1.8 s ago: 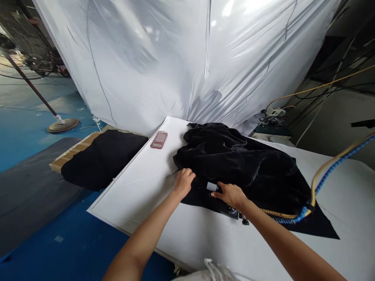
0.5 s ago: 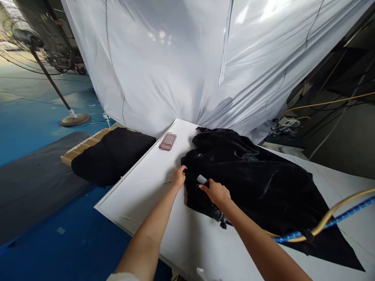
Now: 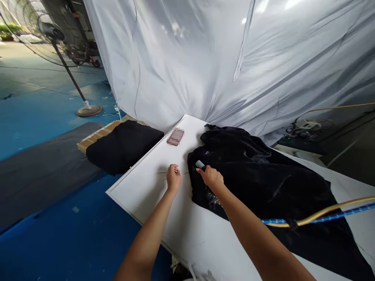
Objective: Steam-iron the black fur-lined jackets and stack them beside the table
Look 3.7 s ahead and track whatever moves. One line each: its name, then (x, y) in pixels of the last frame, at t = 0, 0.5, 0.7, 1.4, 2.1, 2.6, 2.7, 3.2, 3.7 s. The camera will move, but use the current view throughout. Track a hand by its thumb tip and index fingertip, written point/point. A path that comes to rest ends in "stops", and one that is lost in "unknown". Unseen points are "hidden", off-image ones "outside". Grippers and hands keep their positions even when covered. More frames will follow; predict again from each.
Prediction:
black fur-lined jacket: (264, 183) (264, 183) (265, 183) (269, 182) (269, 186) (269, 194) (267, 192) (253, 184) (256, 191)
steam iron with hose: (209, 186) (213, 186) (217, 190) (212, 196) (213, 193) (243, 222) (238, 221) (213, 197) (263, 232)
left hand: (177, 172)/(178, 166) (184, 189)/(185, 190) (193, 193)/(192, 194) (179, 187)/(180, 189) (174, 181)/(174, 185) (192, 189)/(189, 186) (191, 190)/(190, 186) (189, 190)/(188, 188) (215, 198)/(218, 196)
right hand: (197, 168)/(205, 171) (198, 168)/(207, 172) (202, 171)/(211, 175) (195, 188)/(202, 184) (198, 180)/(206, 180) (234, 204)/(240, 204) (229, 206)/(235, 205) (207, 182)/(214, 183) (260, 220)/(265, 218)

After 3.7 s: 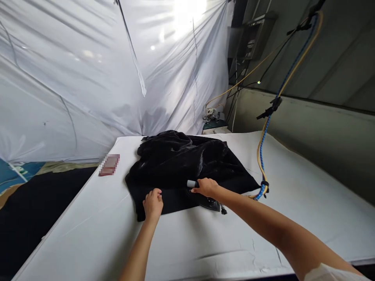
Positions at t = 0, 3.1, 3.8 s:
black fur-lined jacket: (182, 170) (183, 157) (191, 176)
steam iron with hose: (205, 197) (268, 169) (268, 169)
left hand: (158, 196)/(161, 193) (191, 175)/(182, 158) (164, 191)/(163, 197)
right hand: (192, 190)/(199, 186) (217, 153)/(215, 140) (218, 149)/(219, 149)

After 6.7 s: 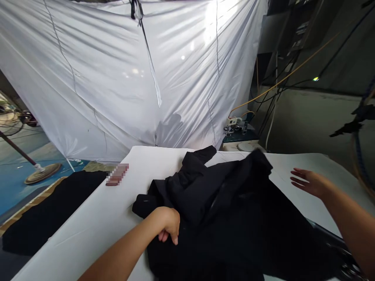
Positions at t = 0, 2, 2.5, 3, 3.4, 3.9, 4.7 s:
black fur-lined jacket: (226, 219) hidden (218, 202) (216, 204) (214, 206) (218, 203) (214, 207)
right hand: (295, 168)/(291, 165) (234, 192)/(234, 185) (232, 194)/(235, 185) (227, 191)/(232, 186) (220, 190)/(225, 183) (233, 196)/(239, 188) (228, 220)/(232, 207)

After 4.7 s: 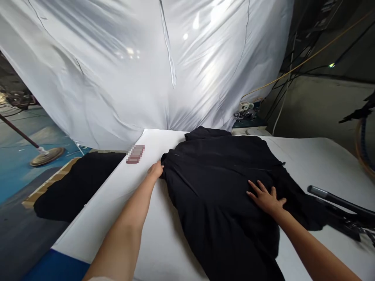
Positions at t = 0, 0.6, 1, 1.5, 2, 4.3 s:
black fur-lined jacket: (229, 183) (218, 188) (219, 186) (221, 186) (227, 186) (224, 188)
steam iron with hose: (340, 212) (340, 212) (340, 212) (339, 217) (356, 209) (356, 209)
left hand: (164, 166)/(164, 164) (222, 195)/(222, 186) (249, 204)/(242, 192) (266, 230)/(257, 208) (221, 194)/(222, 188) (170, 159)/(168, 159)
right hand: (247, 191)/(249, 181) (284, 229)/(266, 215) (296, 234)/(294, 238) (345, 207)/(329, 192) (299, 203)/(299, 202) (280, 146)/(282, 148)

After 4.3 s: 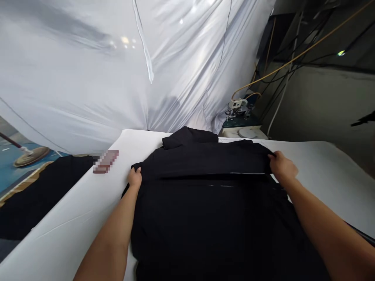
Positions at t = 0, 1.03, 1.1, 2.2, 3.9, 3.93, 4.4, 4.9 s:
steam iron with hose: (363, 238) (363, 238) (363, 238) (341, 210) (214, 155) (215, 154) (230, 154) (176, 141)
left hand: (141, 168)/(140, 168) (182, 197)/(178, 179) (181, 197)/(175, 180) (173, 188)/(171, 179) (160, 176)/(158, 165) (160, 176)/(157, 165) (160, 173)/(156, 163) (145, 174)/(140, 165)
right hand: (270, 155)/(272, 156) (240, 198)/(253, 181) (241, 199)/(254, 183) (316, 182)/(330, 193) (204, 148)/(213, 150) (206, 147)/(216, 149) (216, 145)/(226, 148) (169, 137)/(180, 136)

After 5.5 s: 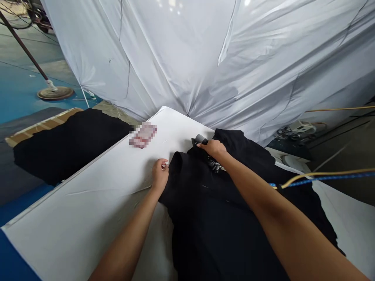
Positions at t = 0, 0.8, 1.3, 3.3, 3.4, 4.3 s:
black fur-lined jacket: (234, 211) (248, 221) (245, 230) outside (291, 280) (290, 279)
steam iron with hose: (209, 155) (215, 199) (220, 211) outside outside outside
left hand: (167, 164)/(168, 160) (171, 187)/(169, 189) (164, 195)/(159, 194) (178, 247)/(168, 231) (178, 253)/(173, 246) (131, 238)/(136, 227)
right hand: (197, 144)/(207, 147) (200, 191)/(208, 186) (207, 208)/(212, 197) outside outside (190, 243)/(203, 224)

